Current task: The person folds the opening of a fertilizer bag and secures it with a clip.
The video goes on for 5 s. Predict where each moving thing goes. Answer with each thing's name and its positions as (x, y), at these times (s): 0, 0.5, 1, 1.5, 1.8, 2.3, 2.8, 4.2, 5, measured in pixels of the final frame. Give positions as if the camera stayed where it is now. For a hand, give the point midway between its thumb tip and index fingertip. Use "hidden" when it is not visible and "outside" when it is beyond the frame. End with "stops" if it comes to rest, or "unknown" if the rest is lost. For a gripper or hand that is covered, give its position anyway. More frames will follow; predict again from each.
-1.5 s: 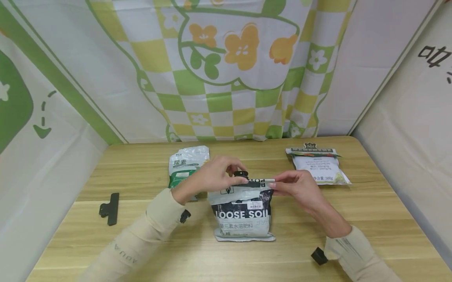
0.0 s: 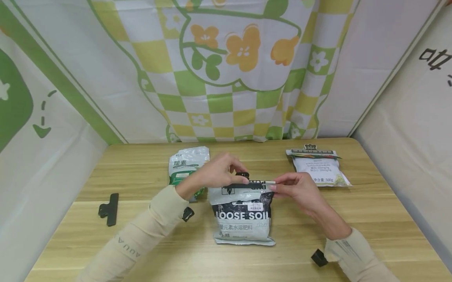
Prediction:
black and white LOOSE SOIL bag: (243, 215) (242, 213) (242, 213) (242, 212) (242, 212) (242, 212) (242, 212) (248, 191) (249, 174)
black bag clip: (242, 181) (243, 181) (243, 181) (243, 181) (243, 181) (243, 181) (243, 181) (249, 161) (249, 149)
left hand: (242, 178) (217, 170) (203, 188) (211, 204) (220, 209) (225, 213) (226, 213) (230, 192) (232, 173)
right hand: (264, 185) (265, 184) (266, 184) (265, 184) (266, 184) (265, 184) (266, 184) (271, 163) (269, 153)

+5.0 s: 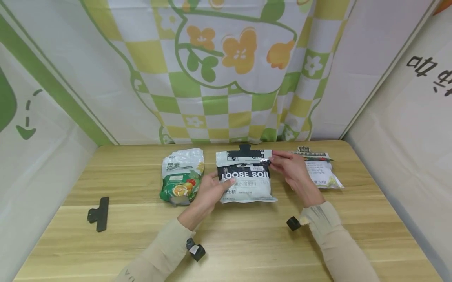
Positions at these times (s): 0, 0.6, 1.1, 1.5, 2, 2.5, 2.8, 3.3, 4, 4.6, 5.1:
left hand: (227, 176) (227, 170) (227, 171) (226, 171) (223, 168) (219, 164) (212, 159) (182, 153) (156, 159) (160, 171) (164, 176)
right hand: (264, 155) (260, 152) (259, 153) (258, 151) (256, 150) (251, 147) (240, 147) (226, 151) (206, 167) (194, 174) (187, 178)

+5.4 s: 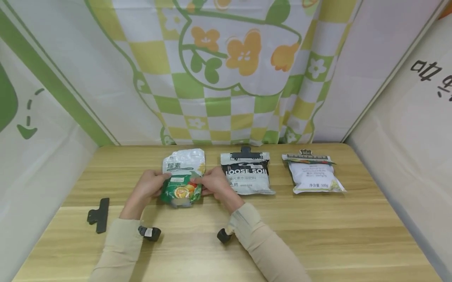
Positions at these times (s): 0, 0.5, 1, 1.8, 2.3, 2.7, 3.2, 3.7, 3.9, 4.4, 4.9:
green and white fertilizer bag: (183, 177) (183, 174) (182, 172) (193, 170) (212, 175) (224, 182) (235, 197) (239, 203) stops
left hand: (167, 176) (163, 171) (162, 169) (172, 167) (191, 173) (202, 178) (214, 187) (220, 196) (220, 197) (218, 198) (217, 188)
right hand: (189, 180) (190, 176) (190, 174) (203, 172) (222, 177) (233, 186) (243, 196) (249, 199) (250, 201) (251, 201) (251, 188)

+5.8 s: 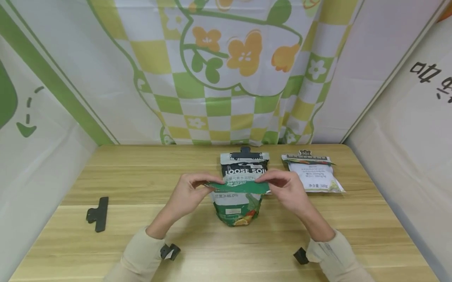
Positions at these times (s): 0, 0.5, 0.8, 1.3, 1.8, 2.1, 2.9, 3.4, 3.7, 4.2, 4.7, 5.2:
green and white fertilizer bag: (237, 203) (237, 203) (237, 203) (238, 202) (238, 202) (238, 202) (237, 202) (236, 202) (235, 203) (227, 209) stops
left hand: (213, 185) (211, 187) (212, 187) (214, 186) (217, 183) (218, 185) (218, 186) (216, 186) (215, 186) (208, 187) (204, 187) (196, 186)
right hand: (253, 183) (256, 185) (255, 185) (250, 186) (253, 184) (248, 188) (251, 192) (250, 190) (250, 190) (245, 192) (242, 190) (241, 191)

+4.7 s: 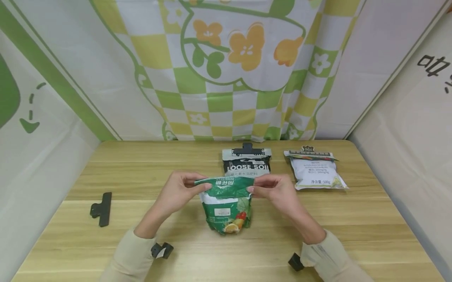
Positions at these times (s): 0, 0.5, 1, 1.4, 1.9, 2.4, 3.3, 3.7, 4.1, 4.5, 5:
black bag clip: (102, 209) (102, 209) (102, 209) (102, 209) (102, 209) (104, 210) (106, 210) (117, 203) (124, 195) (142, 182) (169, 172)
left hand: (206, 183) (198, 182) (168, 167) (141, 166) (120, 181) (102, 207) (104, 211) (113, 201) (124, 184) (140, 176) (167, 165)

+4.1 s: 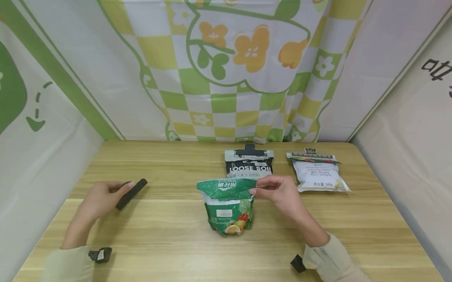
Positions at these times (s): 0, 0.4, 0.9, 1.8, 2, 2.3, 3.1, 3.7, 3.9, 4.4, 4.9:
black bag clip: (130, 193) (147, 180) (175, 171) (221, 164) (224, 163) (231, 168) (232, 173) (232, 176) (233, 178) (233, 181) (232, 181)
left hand: (128, 183) (144, 175) (170, 165) (213, 165) (216, 164) (222, 169) (225, 175) (224, 176) (226, 177) stops

